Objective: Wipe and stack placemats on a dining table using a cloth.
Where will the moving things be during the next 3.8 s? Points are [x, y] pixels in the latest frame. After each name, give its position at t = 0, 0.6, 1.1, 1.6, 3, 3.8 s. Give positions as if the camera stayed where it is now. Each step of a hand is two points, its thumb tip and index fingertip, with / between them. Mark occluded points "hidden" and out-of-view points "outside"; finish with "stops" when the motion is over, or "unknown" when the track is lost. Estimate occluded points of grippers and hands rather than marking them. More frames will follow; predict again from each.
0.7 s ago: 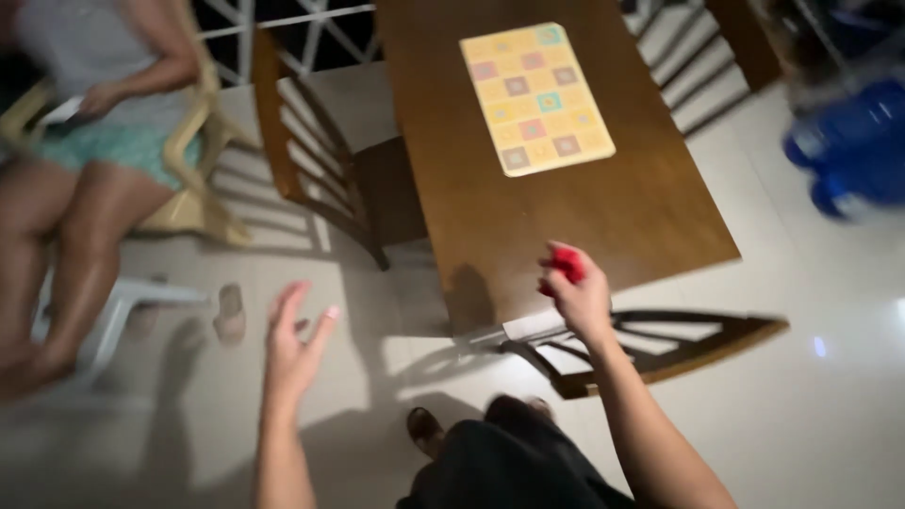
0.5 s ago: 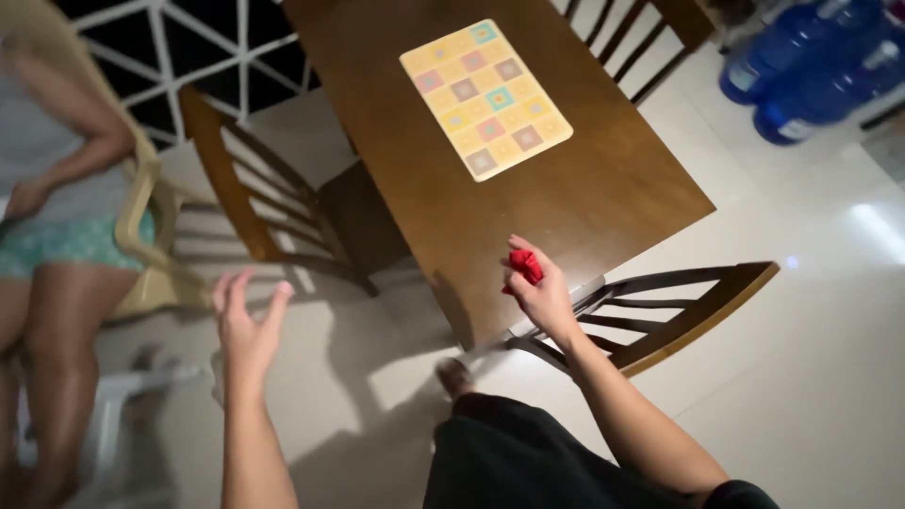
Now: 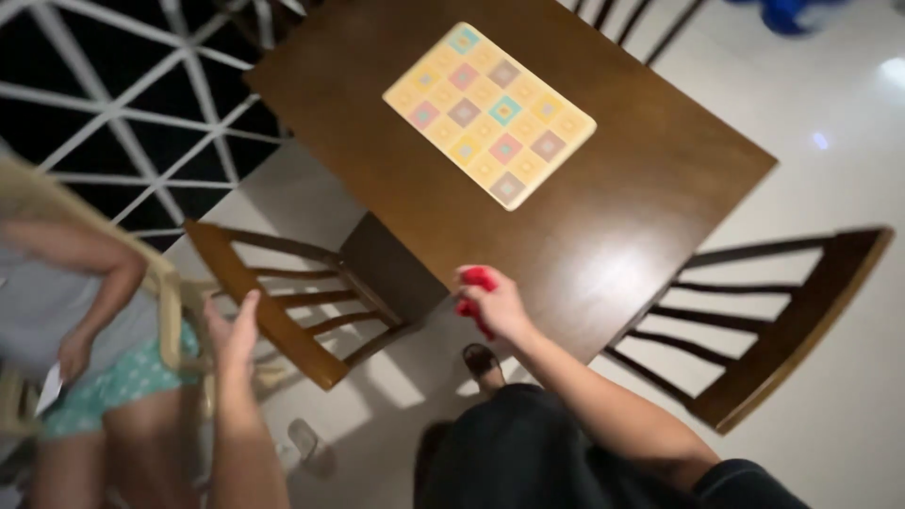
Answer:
red cloth: [477, 290] [374, 348] [398, 316] [494, 320] outside outside
wooden slat-back dining chair: [308, 298] [314, 277] [333, 245] [352, 252] hidden hidden
left hand: [254, 294]/[208, 296] [257, 267]/[267, 265] [289, 225]/[293, 222] [341, 214]/[316, 176] outside outside
right hand: [466, 290]/[460, 275] [363, 334]/[366, 335] [387, 300]/[390, 304] [477, 319]/[488, 309] outside outside

